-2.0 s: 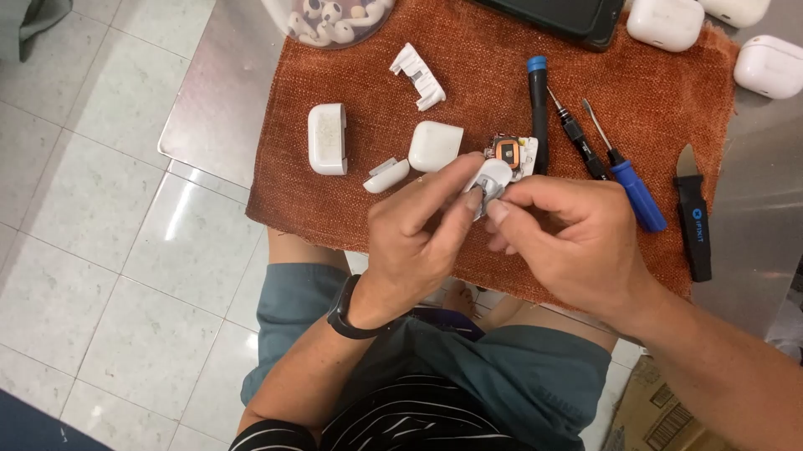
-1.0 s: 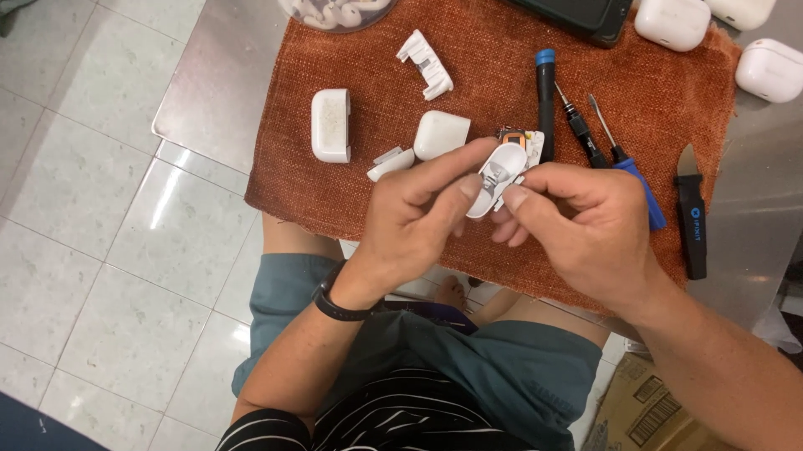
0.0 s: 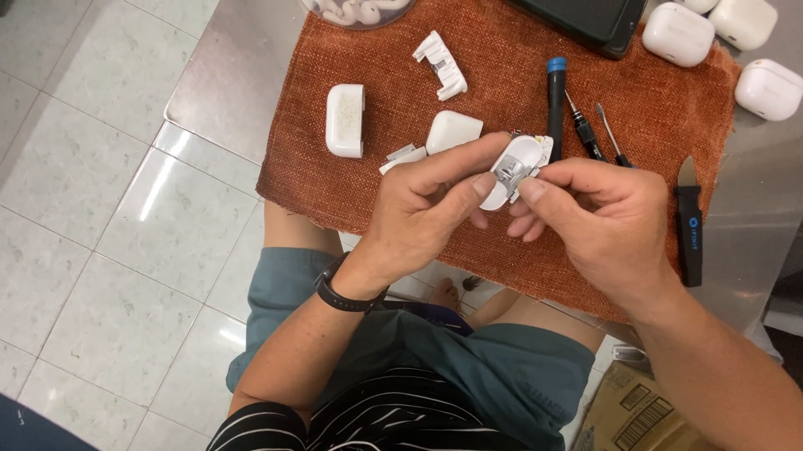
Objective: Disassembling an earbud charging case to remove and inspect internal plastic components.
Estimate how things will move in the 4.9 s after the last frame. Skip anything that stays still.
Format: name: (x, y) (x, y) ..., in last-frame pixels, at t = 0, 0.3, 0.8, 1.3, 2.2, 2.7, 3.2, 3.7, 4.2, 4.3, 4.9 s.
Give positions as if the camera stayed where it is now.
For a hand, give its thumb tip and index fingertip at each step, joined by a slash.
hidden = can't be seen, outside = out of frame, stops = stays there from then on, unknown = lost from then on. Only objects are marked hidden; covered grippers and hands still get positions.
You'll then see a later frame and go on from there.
white oval charging case lid: (512, 172) (515, 173) (515, 171) (504, 182) (509, 168) (517, 168) (513, 165) (521, 167) (518, 171) (521, 172) (491, 174)
small grey metal hinge: (513, 175) (514, 175) (515, 175) (504, 189) (508, 179) (509, 173) (513, 175) (514, 185) (518, 186) (521, 184) (503, 174)
left hand: (491, 182)/(504, 139) (496, 189)/(509, 145) (494, 192)/(502, 145) (490, 192)/(502, 159) (490, 178)/(512, 171) (496, 192)/(510, 167) (502, 191)/(513, 163) (498, 192)/(516, 168) (506, 203)/(519, 169) (502, 210)/(518, 172) (493, 187)/(498, 158)
right hand: (523, 183)/(515, 190) (516, 188)/(518, 195) (522, 182)/(516, 186) (507, 206)/(535, 130) (544, 164)/(529, 147) (541, 172)/(532, 123) (534, 170)/(527, 123) (525, 183)/(532, 120) (529, 185)/(533, 121) (531, 182)/(532, 121) (519, 185)/(518, 184)

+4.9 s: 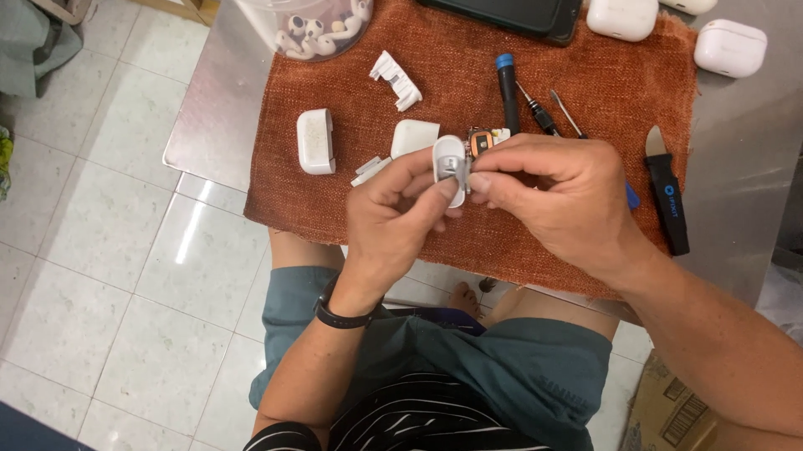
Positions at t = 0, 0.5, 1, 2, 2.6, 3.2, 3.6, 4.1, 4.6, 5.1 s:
white oval charging case lid: (449, 170) (453, 174) (448, 177) (451, 172) (453, 173) (446, 178) (451, 184) (451, 192) (460, 177) (453, 181)
small grey metal hinge: (457, 169) (462, 175) (455, 179) (459, 171) (458, 177) (438, 181) (445, 187) (446, 195) (450, 180) (447, 182)
left hand: (452, 182)/(454, 155) (450, 180)/(454, 146) (443, 182)/(454, 150) (450, 185)/(440, 134) (446, 176)/(452, 133) (436, 174)/(462, 148) (446, 174)/(469, 151) (445, 168)/(446, 190) (440, 191)/(449, 178) (437, 189)/(443, 197)
right hand: (469, 177)/(467, 175) (471, 179)/(470, 176) (462, 191)/(467, 187) (472, 177)/(468, 184) (468, 178)/(459, 153) (465, 181)/(466, 141) (456, 188)/(451, 154) (443, 211)/(448, 165) (467, 194)/(460, 155) (463, 186)/(457, 134)

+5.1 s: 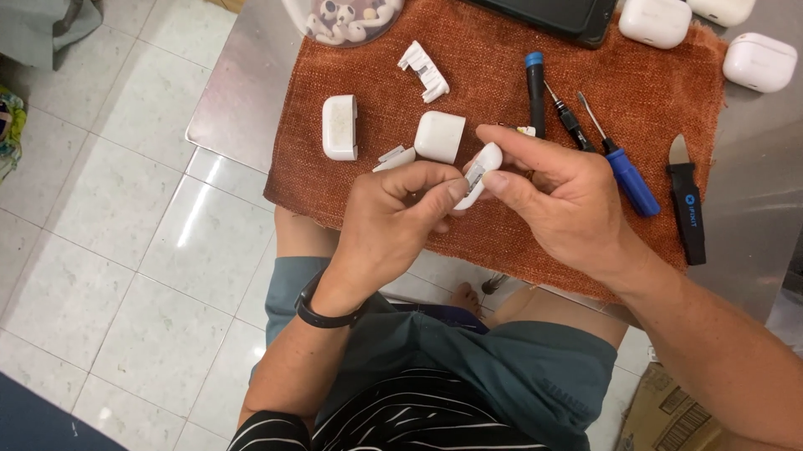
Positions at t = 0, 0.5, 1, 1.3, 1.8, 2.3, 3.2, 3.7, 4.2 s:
white oval charging case lid: (478, 177) (476, 179) (478, 183) (474, 186) (482, 178) (487, 172) (477, 164) (487, 162) (476, 169)
small grey metal hinge: (473, 177) (468, 181) (469, 184) (467, 186) (471, 180) (477, 175) (485, 175) (489, 169) (481, 178)
left hand: (462, 183)/(467, 192) (460, 191)/(468, 201) (466, 193)/(464, 210) (459, 194)/(455, 222) (466, 198)/(470, 178) (472, 203)/(472, 170) (466, 182)/(466, 167) (472, 200)/(467, 174) (469, 194)/(463, 150)
right hand: (488, 182)/(485, 130) (481, 196)/(478, 134) (480, 202)/(484, 138) (477, 201)/(477, 141) (477, 195)/(483, 136) (482, 189)/(492, 131) (499, 185)/(501, 113) (502, 173)/(491, 171) (494, 173)/(487, 175)

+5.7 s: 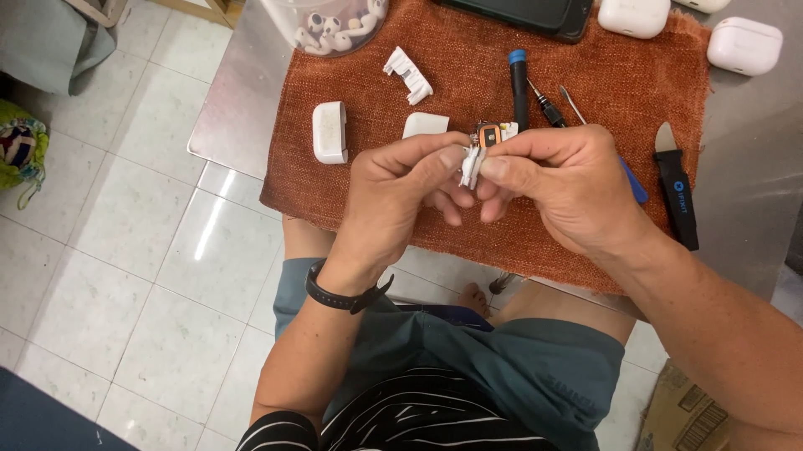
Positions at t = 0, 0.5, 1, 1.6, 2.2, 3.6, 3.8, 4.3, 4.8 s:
left hand: (457, 157)/(470, 142) (463, 159)/(468, 149) (457, 163)/(471, 152) (455, 157)/(460, 146) (454, 155)/(462, 145) (453, 152)/(464, 147) (453, 152)/(463, 144) (472, 192)/(475, 134) (467, 180)/(471, 136)
right hand: (484, 167)/(474, 169) (474, 179)/(468, 169) (477, 186)/(469, 182) (473, 172)/(463, 171) (471, 175)/(464, 172) (486, 163)/(472, 168) stops

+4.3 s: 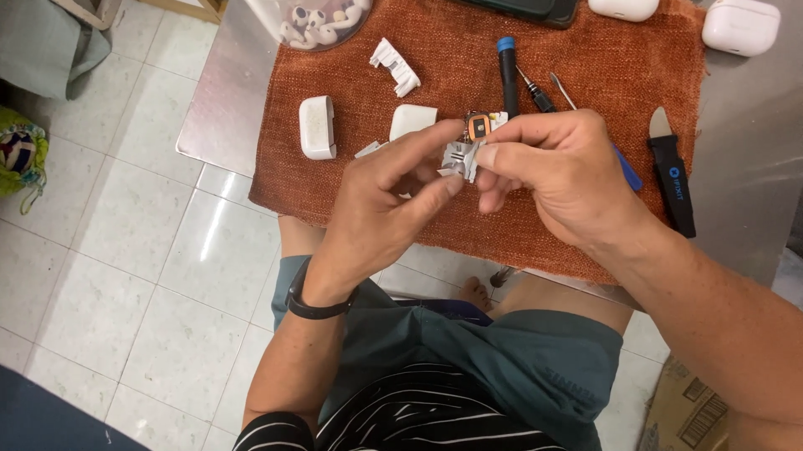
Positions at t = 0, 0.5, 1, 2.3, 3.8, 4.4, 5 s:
white oval charging case lid: hidden hidden (446, 190) (446, 190) (426, 185) (432, 184) (433, 188)
small grey metal hinge: (460, 160) (459, 158) (455, 151) (459, 154) (406, 154) (418, 164) (427, 175)
left hand: (459, 185)/(460, 125) (454, 173)/(457, 128) (448, 169)/(447, 120) (443, 164)/(452, 126) (400, 155)/(400, 124) (412, 163)/(421, 138) (422, 178)/(431, 153)
right hand: (477, 154)/(469, 159) (474, 155)/(465, 158) (468, 162)/(463, 150) (465, 167)/(463, 164) (444, 191)/(434, 180) stops

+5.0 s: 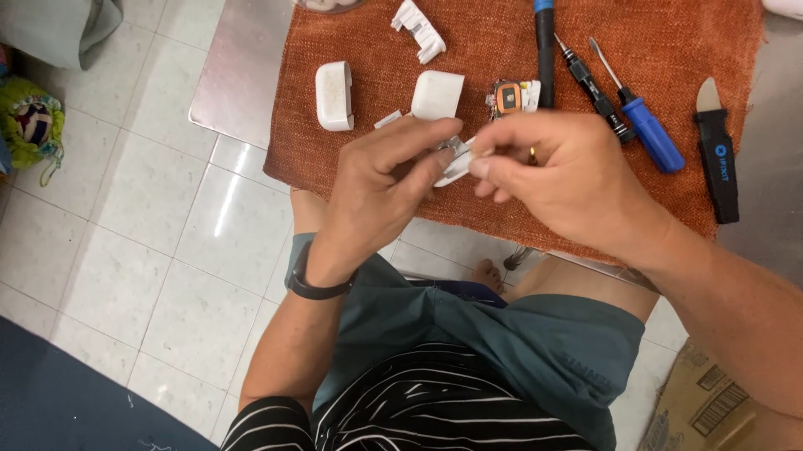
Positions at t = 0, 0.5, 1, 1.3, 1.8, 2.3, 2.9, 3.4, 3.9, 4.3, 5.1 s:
white oval charging case lid: (459, 164) (474, 133) (480, 133) (475, 134) (479, 135) (476, 136) (476, 136) (474, 134) (472, 136) (466, 137) (470, 149)
small grey metal hinge: (453, 149) (455, 125) (461, 128) (458, 124) (465, 137) (461, 133) (459, 132) (456, 143) (457, 135) (466, 155) (487, 156)
left hand: (447, 153)/(459, 126) (449, 133)/(451, 113) (460, 138)/(456, 133) (453, 130)/(446, 133) (471, 148)/(465, 151) (454, 141)/(448, 141) (460, 146)/(454, 125) (461, 152)/(455, 137) (444, 133)/(441, 126) (452, 144)/(456, 138) (466, 155)/(465, 148)
right hand: (474, 166)/(466, 159) (491, 132)/(488, 81) (500, 125)/(488, 79) (499, 127)/(486, 83) (495, 145)/(483, 83) (493, 139)/(486, 89) (489, 146)/(486, 94) (485, 158)/(479, 98) (487, 153)/(487, 87) (489, 151)/(479, 92) (505, 140)/(477, 102)

